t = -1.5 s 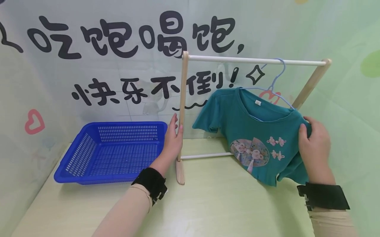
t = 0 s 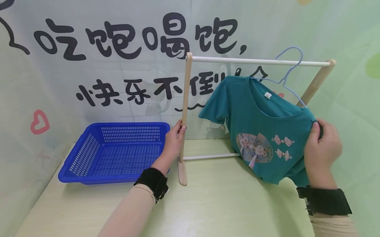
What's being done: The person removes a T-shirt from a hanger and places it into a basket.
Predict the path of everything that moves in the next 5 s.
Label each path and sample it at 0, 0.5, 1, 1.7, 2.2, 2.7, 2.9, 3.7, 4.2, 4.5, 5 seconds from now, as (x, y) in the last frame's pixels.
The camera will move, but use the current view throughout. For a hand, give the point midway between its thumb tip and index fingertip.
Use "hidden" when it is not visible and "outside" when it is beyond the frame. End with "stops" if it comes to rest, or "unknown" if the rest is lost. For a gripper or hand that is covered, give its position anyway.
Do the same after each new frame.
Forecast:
teal T-shirt: (264, 130) (265, 131) (260, 146) (257, 156) (259, 160) (255, 164) (252, 163) (229, 171) (220, 176) stops
light blue wire hanger: (280, 88) (284, 89) (270, 109) (262, 125) (256, 134) (247, 145) (245, 146) (234, 150) (231, 168) (230, 171) (237, 170)
left hand: (181, 123) (181, 122) (181, 122) (181, 122) (191, 130) (204, 144) (201, 150) (188, 161) (188, 175) (187, 178) (181, 175)
right hand: (309, 121) (312, 125) (302, 137) (298, 149) (297, 153) (292, 153) (290, 153) (267, 153) (231, 163) (227, 167) (236, 166)

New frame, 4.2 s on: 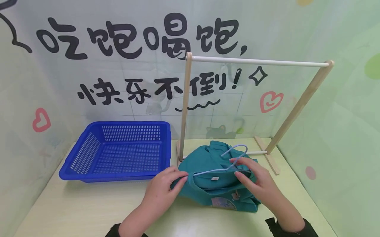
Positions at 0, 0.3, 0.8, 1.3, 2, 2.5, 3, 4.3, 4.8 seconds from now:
light blue wire hanger: (229, 170) (228, 173) (236, 172) (245, 171) (250, 171) (235, 177) (222, 184) (215, 173) (212, 170)
left hand: (186, 176) (185, 178) (179, 176) (172, 172) (166, 171) (167, 166) (189, 185) (177, 179) (173, 175)
right hand: (230, 165) (225, 169) (235, 168) (246, 166) (256, 165) (241, 171) (225, 177) (232, 167) (233, 164)

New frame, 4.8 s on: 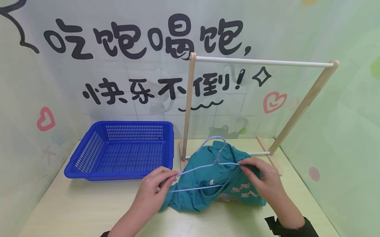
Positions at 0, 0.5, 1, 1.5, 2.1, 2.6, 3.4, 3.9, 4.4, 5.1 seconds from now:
light blue wire hanger: (215, 170) (211, 168) (204, 166) (196, 164) (187, 161) (179, 154) (198, 161) (211, 160) (223, 159) (252, 150)
left hand: (176, 174) (172, 173) (165, 170) (155, 167) (147, 166) (139, 165) (157, 164) (170, 160) (183, 156) (182, 128)
right hand: (236, 165) (238, 165) (241, 164) (247, 165) (251, 164) (249, 166) (243, 162) (250, 165) (265, 166) (297, 169)

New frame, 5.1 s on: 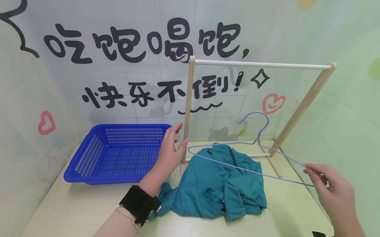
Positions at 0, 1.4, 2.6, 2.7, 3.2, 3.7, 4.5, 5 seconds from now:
light blue wire hanger: (254, 151) (260, 152) (287, 120) (291, 113) (291, 95) (286, 100) stops
right hand: (299, 168) (303, 171) (322, 149) (324, 142) (319, 124) (316, 126) (316, 126) (318, 133)

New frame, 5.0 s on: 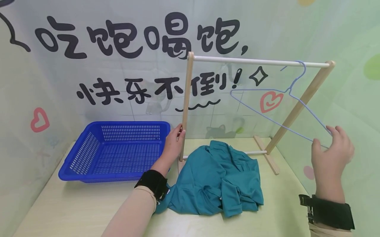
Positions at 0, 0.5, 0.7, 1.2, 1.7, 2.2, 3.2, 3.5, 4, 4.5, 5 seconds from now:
teal T-shirt: (216, 180) (216, 180) (216, 180) (216, 180) (215, 181) (215, 180) (207, 184) (204, 187) (202, 189) (199, 193) (190, 189)
left hand: (182, 126) (181, 128) (181, 130) (182, 145) (187, 180) unknown
right hand: (315, 131) (300, 152) (293, 156) (272, 162) (245, 171) (234, 173) (212, 181) (203, 183) (197, 184) (196, 187) (219, 169)

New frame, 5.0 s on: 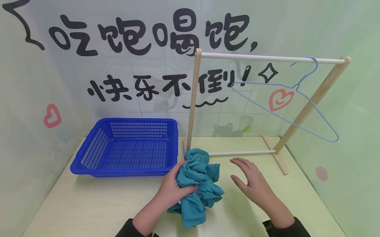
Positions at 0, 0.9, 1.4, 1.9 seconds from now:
teal T-shirt: (197, 186) (184, 174) (174, 162) (156, 146)
left hand: (192, 171) (177, 156) (166, 145) (145, 132)
right hand: (226, 167) (232, 171) stops

